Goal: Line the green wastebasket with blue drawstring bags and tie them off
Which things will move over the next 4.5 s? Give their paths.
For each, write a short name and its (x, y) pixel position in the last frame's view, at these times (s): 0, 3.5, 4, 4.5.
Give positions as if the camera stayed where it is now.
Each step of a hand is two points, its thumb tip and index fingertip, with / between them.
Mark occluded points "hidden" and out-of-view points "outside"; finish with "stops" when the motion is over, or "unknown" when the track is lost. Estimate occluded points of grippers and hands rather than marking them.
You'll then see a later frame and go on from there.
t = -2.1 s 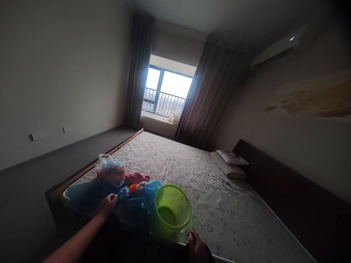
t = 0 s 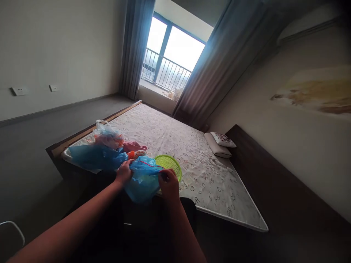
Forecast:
blue drawstring bag: (144, 179) (163, 169) (161, 174) (161, 176)
right hand: (160, 175)/(158, 173) (187, 175)/(188, 174) (177, 179)/(178, 182) (185, 175)/(184, 172)

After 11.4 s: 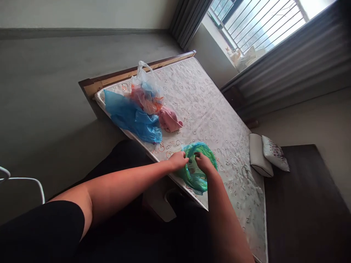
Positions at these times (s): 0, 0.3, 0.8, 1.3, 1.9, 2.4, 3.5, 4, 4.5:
left hand: (188, 160)/(187, 162) (191, 159)/(185, 162) (182, 140)/(176, 142) (179, 155)/(178, 156) (175, 157)/(174, 154) unknown
right hand: (191, 153)/(191, 152) (228, 193)/(225, 188) (221, 235)/(220, 228) (215, 228)/(215, 220) (212, 223)/(210, 216) (207, 218)/(203, 213) (204, 214)/(200, 215) stops

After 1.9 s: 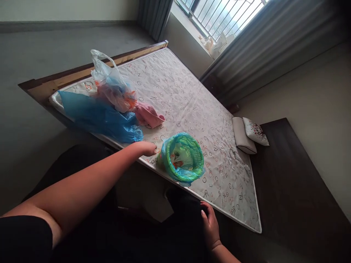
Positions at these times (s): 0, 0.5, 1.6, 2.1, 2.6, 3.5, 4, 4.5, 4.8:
right hand: (203, 210)/(201, 204) (197, 207)/(194, 203) (193, 204)/(191, 206) (193, 204)/(192, 206) (193, 203)/(191, 206) (196, 204)/(194, 207) (197, 202)/(193, 207) (201, 206)/(197, 211) (202, 208)/(198, 213)

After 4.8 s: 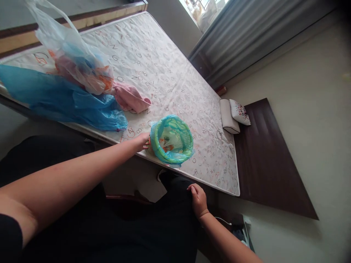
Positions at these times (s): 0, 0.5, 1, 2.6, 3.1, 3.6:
left hand: (155, 134)/(154, 137) (157, 132)/(154, 135) (157, 131)/(154, 134) (155, 132)/(153, 134) (154, 132)/(152, 132) (153, 124)/(149, 123)

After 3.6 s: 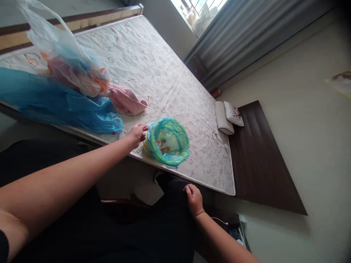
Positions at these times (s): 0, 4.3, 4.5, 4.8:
blue drawstring bag: (168, 141) (135, 127) (137, 126) (156, 133)
green plastic wastebasket: (167, 142) (132, 133) (134, 133) (151, 135)
left hand: (150, 126)/(146, 126) (163, 135)/(168, 135) (162, 124)/(166, 125) (147, 97)/(147, 102)
right hand: (186, 186)/(184, 192) (159, 153)/(158, 144) (172, 148)/(174, 139) (192, 146)/(192, 143)

